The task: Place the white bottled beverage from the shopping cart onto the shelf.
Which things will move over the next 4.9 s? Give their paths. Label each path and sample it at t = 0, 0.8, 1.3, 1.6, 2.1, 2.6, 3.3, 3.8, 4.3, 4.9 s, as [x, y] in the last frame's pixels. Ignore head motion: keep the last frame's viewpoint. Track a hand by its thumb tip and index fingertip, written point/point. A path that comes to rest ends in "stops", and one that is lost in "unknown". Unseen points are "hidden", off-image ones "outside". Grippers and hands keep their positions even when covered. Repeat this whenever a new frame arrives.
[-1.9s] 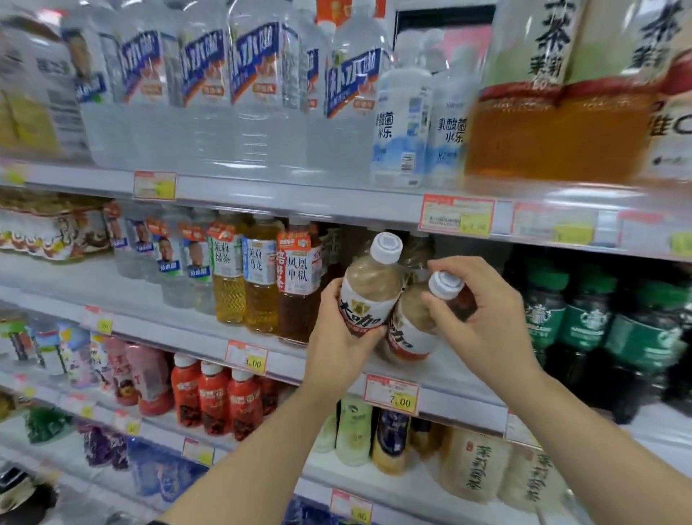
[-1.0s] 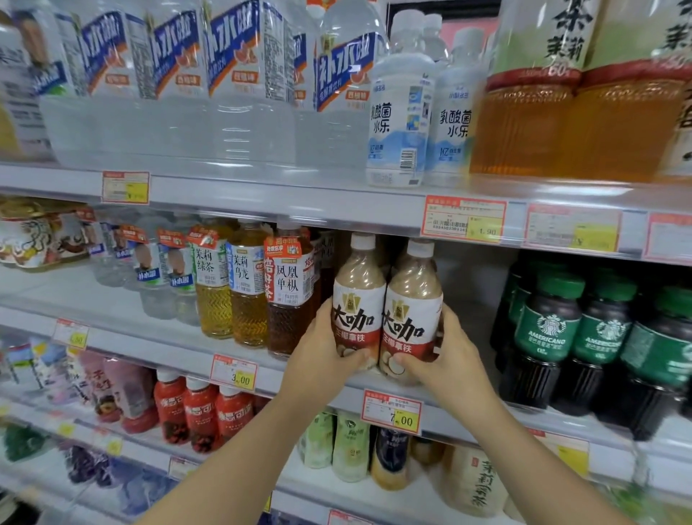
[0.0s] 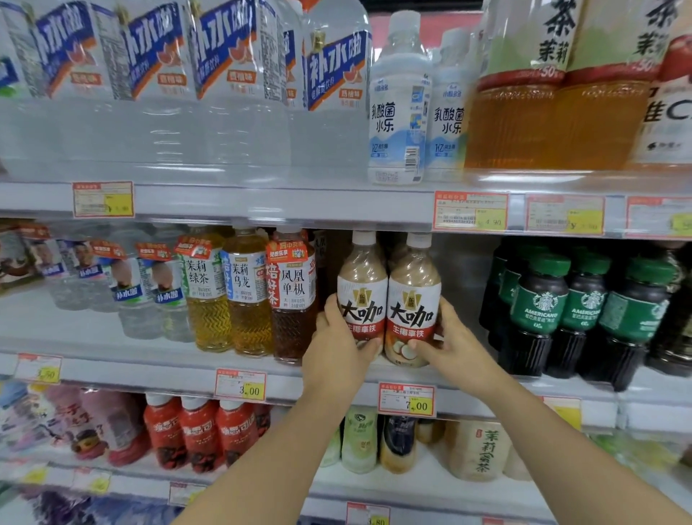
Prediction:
white-label coconut latte bottle: hidden hidden outside outside outside outside outside outside [450, 412] [433, 379]
white-label coconut latte bottle: hidden hidden outside outside outside outside outside outside [568, 391] [481, 315]
left hand: [379, 336]/[336, 290] [359, 358]/[331, 299] outside outside outside outside outside outside/[192, 485] [450, 456]/[396, 355] [440, 420]/[395, 338]
right hand: [406, 342]/[420, 289] [391, 363]/[419, 313] outside outside outside outside outside [289, 489]/[289, 464] [555, 350]/[571, 302] [475, 262]/[466, 236]

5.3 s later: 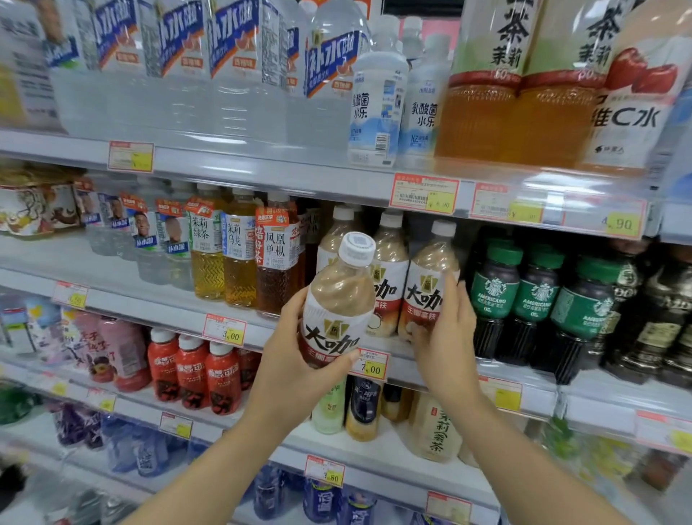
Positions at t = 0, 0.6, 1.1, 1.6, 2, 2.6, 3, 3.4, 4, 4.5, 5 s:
white-label coconut latte bottle: [337, 305] [329, 300] [331, 289] [379, 298] [447, 283] [427, 275] [426, 270] [426, 270] hidden hidden hidden
white-label coconut latte bottle: [429, 287] [427, 270] [424, 258] [432, 245] [432, 245] hidden hidden hidden hidden hidden hidden
left hand: [357, 357]/[330, 285] [349, 353]/[321, 283] [349, 343]/[321, 273] [394, 353]/[371, 282] [436, 333]/[415, 265] [375, 309]/[362, 251] [370, 311]/[359, 251] [369, 311]/[360, 254] [172, 479]/[184, 450] outside outside
right hand: [420, 324]/[447, 267] [418, 297]/[455, 259] [410, 280]/[432, 262] [413, 307]/[425, 271] [414, 306]/[455, 254] [410, 267]/[454, 241] [412, 282]/[450, 259] [414, 288]/[448, 266] [234, 483]/[225, 475] outside outside

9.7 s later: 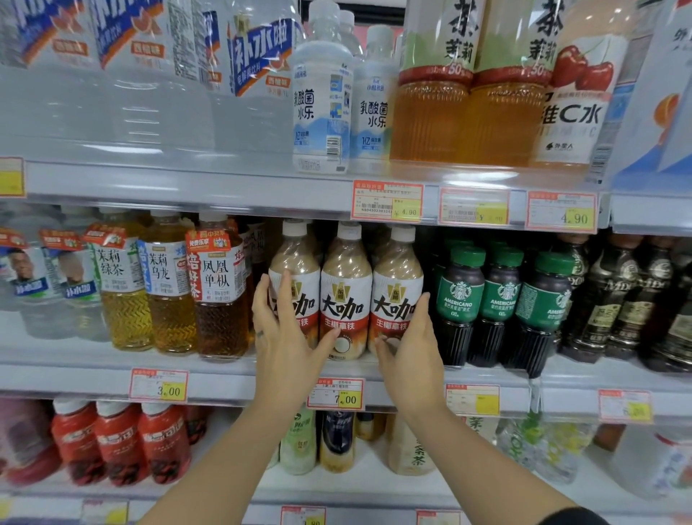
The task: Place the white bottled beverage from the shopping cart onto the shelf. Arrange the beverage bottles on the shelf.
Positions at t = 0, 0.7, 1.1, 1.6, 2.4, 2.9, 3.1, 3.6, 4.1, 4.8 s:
green-capped Starbucks Americano bottle: [541, 312] [542, 311] [547, 311] [549, 310] [495, 345] [481, 347] [478, 340] [470, 336] [532, 332] [526, 311]
green-capped Starbucks Americano bottle: [496, 305] [496, 305] [496, 305] [496, 305] [496, 305] [498, 301] [493, 296] [486, 290] [519, 263] [519, 263]
green-capped Starbucks Americano bottle: [457, 303] [467, 300] [480, 300] [489, 301] [545, 298] [545, 298] [545, 298] [545, 298] [545, 298] [494, 307]
left hand: [338, 329]/[288, 267] [483, 324]/[460, 261] [486, 319]/[477, 260] [488, 324]/[478, 264] [510, 369]/[488, 318] [492, 365]/[471, 317] [484, 355]/[472, 313] [472, 354]/[463, 311] [527, 363]/[519, 302] [511, 325]/[442, 268]
right hand: [374, 335]/[423, 284] [520, 324]/[554, 291] [522, 323]/[556, 288] [526, 325]/[555, 289] [512, 370]/[523, 306] [492, 333]/[504, 292] [491, 327]/[499, 288] [484, 320]/[490, 286] [533, 381]/[529, 318] [508, 334]/[520, 293]

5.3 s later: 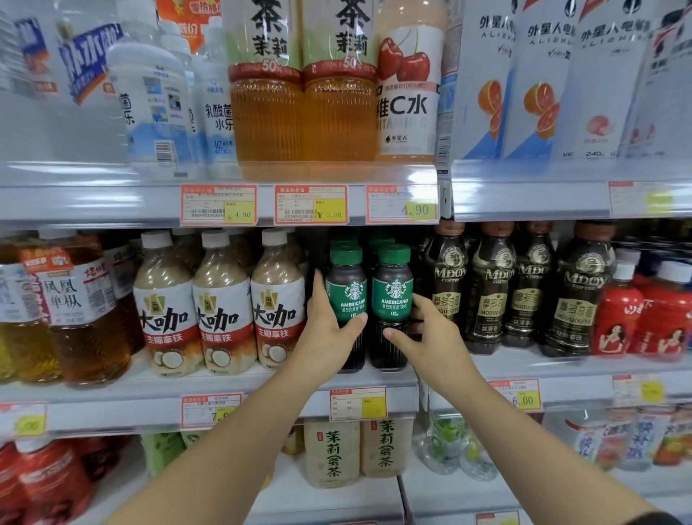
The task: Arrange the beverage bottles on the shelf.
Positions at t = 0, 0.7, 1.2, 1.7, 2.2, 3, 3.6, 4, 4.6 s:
dark Mdoy coffee bottle with brown cap: [578, 290] [578, 290] [578, 290] [578, 290] [578, 290] [578, 290] [578, 290] [582, 287] [593, 289]
left hand: [366, 311]/[328, 259] [365, 313]/[330, 261] [361, 314]/[329, 262] [358, 339]/[329, 279] [350, 335]/[323, 274] [372, 337]/[369, 278] [495, 326]/[489, 269] [485, 328]/[474, 267] [575, 325]/[572, 267]
right hand: [382, 328]/[398, 288] [374, 332]/[381, 283] [374, 332]/[378, 289] [369, 343]/[388, 290] [373, 336]/[389, 288] [413, 333]/[421, 288] [562, 282]/[587, 240] [568, 285]/[574, 239] [590, 295]/[580, 239]

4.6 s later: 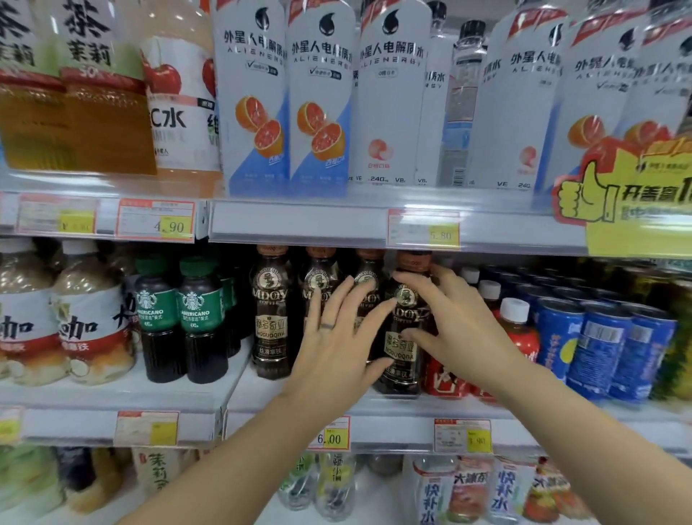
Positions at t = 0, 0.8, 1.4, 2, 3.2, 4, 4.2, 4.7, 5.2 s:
dark Mdoy coffee bottle with brown cap: [407, 323] [399, 328] [360, 344] [343, 342] [320, 336] [312, 334] [318, 331] [408, 324] [393, 319]
dark Mdoy coffee bottle with brown cap: [369, 298] [369, 298] [369, 298] [367, 295] [358, 298] [352, 299] [353, 298] [351, 305] [351, 305]
left hand: [388, 361]/[386, 297] [407, 364]/[387, 295] [392, 369]/[368, 337] [372, 362]/[349, 332] [353, 359]/[325, 324] [346, 360]/[322, 331] [349, 361]/[329, 326] [415, 354]/[416, 307] [308, 338]/[292, 289]
right hand: [401, 329]/[391, 268] [402, 350]/[383, 305] [392, 303]/[387, 263] [361, 304]/[366, 256] [342, 326]/[342, 311] [351, 330]/[347, 315] [357, 323]/[352, 308] [397, 347]/[404, 287] [387, 289]/[404, 256]

